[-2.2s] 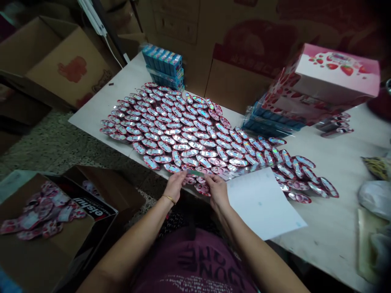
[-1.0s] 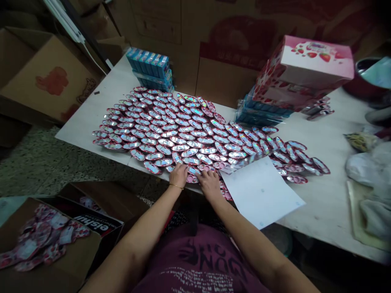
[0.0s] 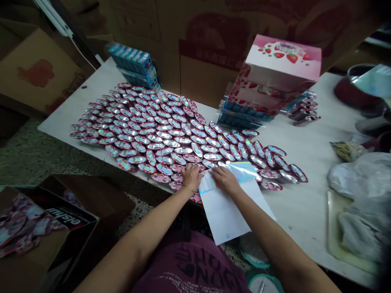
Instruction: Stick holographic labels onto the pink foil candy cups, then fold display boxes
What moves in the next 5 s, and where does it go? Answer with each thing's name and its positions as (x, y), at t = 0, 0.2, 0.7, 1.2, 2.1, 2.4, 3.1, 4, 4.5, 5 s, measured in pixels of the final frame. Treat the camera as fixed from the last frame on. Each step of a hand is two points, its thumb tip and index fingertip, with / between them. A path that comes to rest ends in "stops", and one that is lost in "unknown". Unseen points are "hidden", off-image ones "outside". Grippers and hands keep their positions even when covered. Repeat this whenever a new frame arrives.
white backing sheet of holographic labels: (233, 201) (236, 201) (234, 193) (234, 193) (234, 193) (253, 204) (258, 212) (257, 204) stops
holographic label strip: hidden (216, 177) (195, 160) (193, 159) (192, 158) (209, 163) hidden hidden hidden hidden
holographic label strip: hidden hidden hidden hidden hidden hidden (234, 185) (194, 168) (196, 167) (198, 167)
left hand: (204, 175)/(202, 173) (204, 175)/(203, 173) (188, 156)/(188, 158) (187, 156)/(186, 158) (184, 161)/(188, 157) (202, 167)/(203, 166) (222, 181)/(221, 179) (191, 170)/(189, 170) (192, 163)/(189, 168) (196, 166)/(193, 169)
right hand: (214, 176)/(209, 174) (217, 174)/(216, 176) (199, 158)/(200, 160) (198, 159)/(198, 162) (199, 164)/(197, 159) (225, 169)/(221, 160) (235, 181)/(230, 177) (204, 168)/(204, 168) stops

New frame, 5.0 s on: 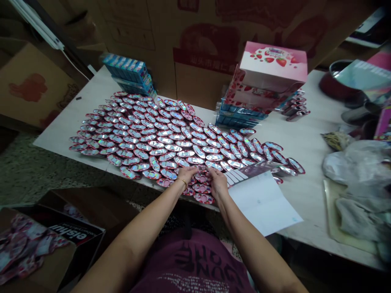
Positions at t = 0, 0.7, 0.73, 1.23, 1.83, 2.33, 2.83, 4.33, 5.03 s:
white backing sheet of holographic labels: (263, 198) (263, 198) (263, 198) (263, 198) (259, 203) (266, 204) (280, 207) (280, 207) (260, 207)
holographic label strip: hidden hidden hidden hidden hidden (253, 179) (215, 183) (219, 174) hidden
left hand: (200, 168)/(197, 171) (195, 167)/(195, 169) (195, 167)/(195, 169) (192, 172)/(194, 167) (235, 183)/(233, 171) (235, 181)/(232, 174) (201, 175)/(209, 180) (215, 166)/(215, 164) (242, 186)/(243, 172)
right hand: (209, 168)/(209, 169) (208, 167)/(207, 167) (208, 167)/(206, 167) (207, 173)/(204, 167) (248, 175)/(244, 165) (258, 176)/(254, 176) (227, 184)/(225, 187) (246, 182)/(241, 174) (260, 178)/(254, 174)

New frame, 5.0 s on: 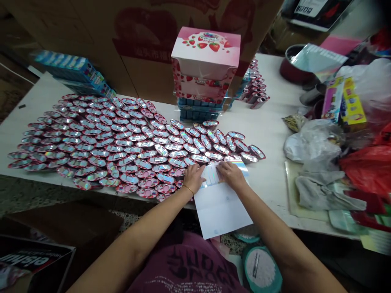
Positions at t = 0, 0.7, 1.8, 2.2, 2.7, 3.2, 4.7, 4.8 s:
holographic label strip: (220, 173) (171, 188) (145, 175) (141, 175) hidden hidden hidden hidden
left hand: (205, 181)/(205, 167) (165, 191)/(167, 188) (138, 174)/(139, 169) (131, 183)/(137, 177) (195, 170)/(194, 162) (207, 178)/(206, 167) (221, 186)/(223, 175) (221, 186)/(223, 174)
right hand: (220, 170)/(216, 167) (176, 188)/(179, 188) (152, 175)/(153, 177) (150, 184)/(147, 176) (220, 160)/(217, 155) (227, 169)/(221, 165) stops

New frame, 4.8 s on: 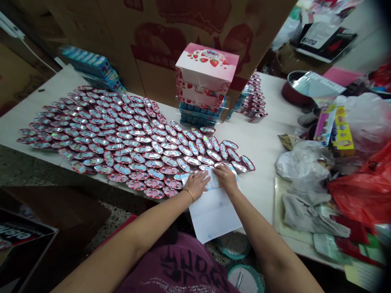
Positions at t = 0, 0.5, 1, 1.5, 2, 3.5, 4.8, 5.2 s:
white backing sheet of holographic labels: (213, 203) (212, 201) (213, 203) (217, 200) (217, 200) (220, 205) stops
holographic label strip: (216, 177) (215, 176) (220, 178) (170, 187) (163, 172) hidden hidden hidden
holographic label strip: hidden hidden hidden hidden hidden hidden (234, 167) (225, 165)
left hand: (207, 189)/(211, 178) (207, 189)/(211, 178) (207, 185)/(210, 176) (164, 188)/(164, 192) (157, 171)/(158, 174) (214, 180)/(213, 179) (228, 167)/(226, 167) (219, 164)/(218, 166)
right hand: (215, 171)/(211, 169) (214, 170)/(211, 170) (228, 177)/(228, 177) (176, 186)/(180, 188) (169, 171)/(175, 170) (230, 177)/(226, 174) (243, 167)/(242, 169) (234, 163)/(233, 165)

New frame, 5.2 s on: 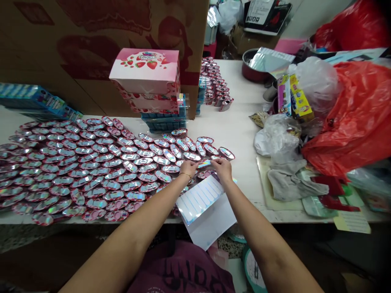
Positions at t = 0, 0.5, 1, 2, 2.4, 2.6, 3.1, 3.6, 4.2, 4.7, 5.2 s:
white backing sheet of holographic labels: (206, 210) (206, 210) (209, 208) (183, 197) (188, 198) (191, 189) (194, 185) (194, 185) (194, 185) (194, 185) (183, 193)
holographic label strip: hidden hidden hidden hidden (200, 167) (192, 166) (127, 215) (98, 227) (92, 219) (93, 219) (100, 203)
left hand: (199, 165)/(198, 167) (197, 165)/(195, 164) (206, 186)/(202, 189) (185, 174)/(179, 178) (185, 172)/(180, 176) (176, 164)/(175, 165) (117, 217)/(126, 211) (88, 228)/(96, 226) (85, 219)/(89, 217) (88, 216)/(85, 219) (89, 202)/(94, 200)
right hand: (211, 160)/(212, 162) (211, 158)/(211, 160) (217, 177)/(212, 175) (198, 161)/(193, 157) (203, 166)/(200, 166) (200, 174)/(197, 176) (132, 215)/(137, 218) (104, 223)/(111, 225) (98, 217)/(103, 218) (98, 219)/(99, 216) (139, 177)/(140, 175)

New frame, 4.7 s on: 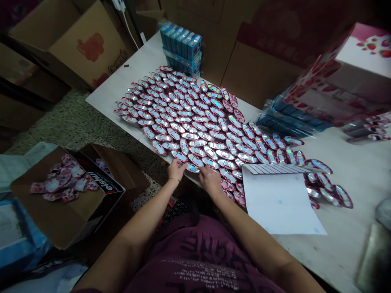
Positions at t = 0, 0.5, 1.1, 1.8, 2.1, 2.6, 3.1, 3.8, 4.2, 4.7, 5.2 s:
white backing sheet of holographic labels: (279, 199) (266, 197) (273, 206) (276, 206) (288, 210) (286, 208) (286, 208) (286, 208) (281, 206) (277, 214) (279, 215)
holographic label strip: (192, 168) (215, 163) hidden hidden hidden hidden hidden hidden hidden hidden hidden
holographic label strip: hidden hidden hidden (334, 190) (357, 213) (230, 190) (212, 172) (211, 171) hidden hidden hidden
left hand: (187, 163)/(182, 164) (210, 158)/(209, 157) (268, 178)/(271, 170) (267, 178)/(270, 170) (280, 176)/(279, 173) (221, 186)/(219, 188) (207, 168)/(205, 170) (202, 176)/(205, 170) (264, 170)/(262, 167) (294, 181)/(295, 176) (309, 183)/(305, 185)
right hand: (201, 173)/(198, 170) (265, 164)/(262, 162) (307, 175)/(300, 167) (347, 192)/(339, 191) (389, 223)/(380, 221) (239, 192)/(238, 194) (221, 173)/(219, 176) (220, 183)/(215, 174) (310, 181)/(303, 177) (314, 193)/(305, 185) (323, 188)/(313, 184)

